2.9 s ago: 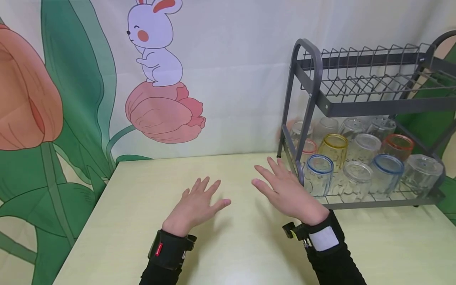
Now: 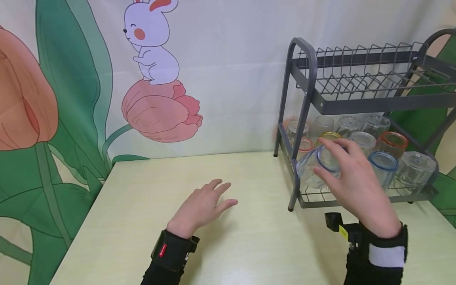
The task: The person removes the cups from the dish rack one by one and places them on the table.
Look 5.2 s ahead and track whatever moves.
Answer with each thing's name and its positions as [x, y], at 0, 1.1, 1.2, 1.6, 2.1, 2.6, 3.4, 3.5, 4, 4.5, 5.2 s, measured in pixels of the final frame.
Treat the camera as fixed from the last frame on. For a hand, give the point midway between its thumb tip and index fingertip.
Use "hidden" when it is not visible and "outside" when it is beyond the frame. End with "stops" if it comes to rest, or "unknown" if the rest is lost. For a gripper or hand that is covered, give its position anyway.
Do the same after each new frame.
short blue faceted glass: [317, 166] [285, 142] [283, 142] [272, 138] [269, 131] [273, 136] [245, 142] [238, 145] [200, 158] [171, 160] [158, 163]
left hand: [227, 188] [238, 160] [237, 157] [242, 153] [248, 152] [253, 152] [235, 156] [229, 158] [197, 162] [172, 161] [159, 164]
right hand: [301, 154] [287, 143] [286, 143] [283, 140] [276, 136] [279, 136] [282, 133] [283, 132] [279, 141] [287, 145] [312, 141]

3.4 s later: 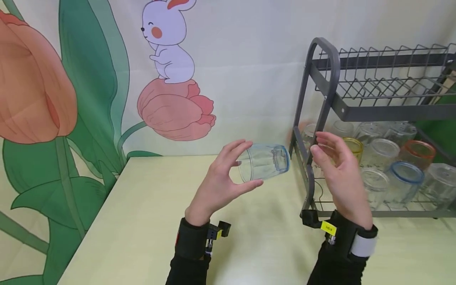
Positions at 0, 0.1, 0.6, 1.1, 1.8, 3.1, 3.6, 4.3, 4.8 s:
short blue faceted glass: [264, 162] [255, 165] [213, 168] [182, 166] [170, 167] [148, 172] stops
clear glass: [375, 188] [375, 188] [375, 188] [375, 188] [375, 188] [375, 188] [348, 179] [350, 180] [359, 174]
left hand: [248, 161] [241, 163] [208, 164] [183, 161] [171, 162] [157, 162] [159, 162] [154, 157] [153, 153]
right hand: [299, 140] [300, 139] [295, 149] [304, 153] [330, 150] [339, 156] [339, 163] [337, 163] [349, 156]

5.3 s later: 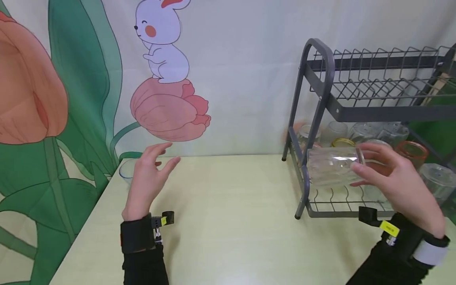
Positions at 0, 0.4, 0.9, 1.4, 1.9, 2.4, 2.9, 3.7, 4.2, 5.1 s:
clear glass: [336, 166] [310, 164] [288, 163] [272, 163] [267, 162] [260, 163] [254, 165] [242, 170] [197, 168] [174, 174]
tall blue glass: [394, 177] [394, 177] [394, 177] [394, 177] [394, 177] [394, 177] [394, 177] [394, 177] [393, 184] [385, 185]
left hand: [177, 151] [214, 153] [233, 157] [246, 163] [244, 161] [239, 161] [238, 161] [227, 163] [195, 161] [178, 165]
right hand: [334, 155] [312, 153] [291, 153] [276, 153] [270, 152] [272, 154] [288, 157] [351, 162] [371, 166] [367, 166]

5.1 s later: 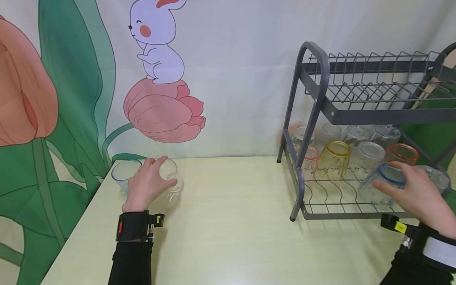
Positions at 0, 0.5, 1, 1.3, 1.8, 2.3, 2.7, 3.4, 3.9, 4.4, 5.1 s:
clear glass: [169, 176] [166, 175] [161, 176] [162, 176] [156, 180] stops
tall blue glass: [381, 185] [380, 184] [379, 186] [378, 186] [378, 186] [392, 187] [394, 182] [332, 167] [287, 157] [271, 154] [267, 159]
left hand: [172, 166] [172, 164] [169, 163] [170, 163] [179, 162] [181, 154] [188, 154] [207, 166] [222, 162] [234, 153] [237, 149]
right hand: [361, 167] [358, 167] [359, 168] [358, 167] [356, 166] [375, 163] [377, 164] [329, 160] [289, 153] [274, 150] [271, 152]

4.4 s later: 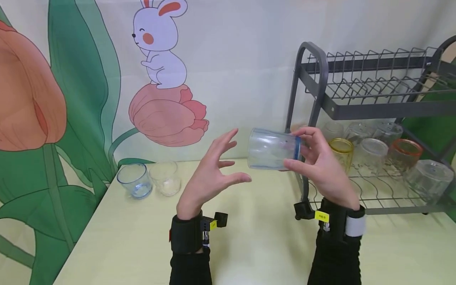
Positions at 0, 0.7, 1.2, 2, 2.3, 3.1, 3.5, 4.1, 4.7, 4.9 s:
tall blue glass: [274, 150] [284, 157] [274, 159] [243, 182] [227, 179] [207, 174] [205, 176] stops
left hand: [238, 152] [241, 148] [239, 153] [222, 157] [211, 156] [202, 159] [202, 162] [201, 163] stops
right hand: [277, 148] [274, 150] [267, 151] [261, 160] [288, 163] [370, 150] [394, 155] [400, 160] stops

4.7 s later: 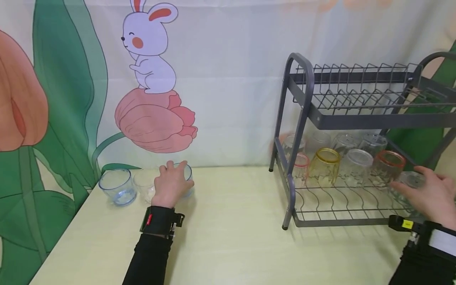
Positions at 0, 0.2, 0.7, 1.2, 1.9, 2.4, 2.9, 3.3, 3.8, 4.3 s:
clear faceted glass: [408, 189] [406, 188] [408, 189] [413, 186] [376, 177] [320, 175] [268, 171] [252, 166] [245, 164] [237, 165]
left hand: [188, 168] [186, 169] [186, 169] [186, 167] [182, 157] [207, 161] [229, 167] [227, 164] stops
right hand: [385, 170] [386, 172] [384, 171] [392, 169] [361, 161] [316, 160] [269, 159] [257, 157] [249, 155] [249, 158]

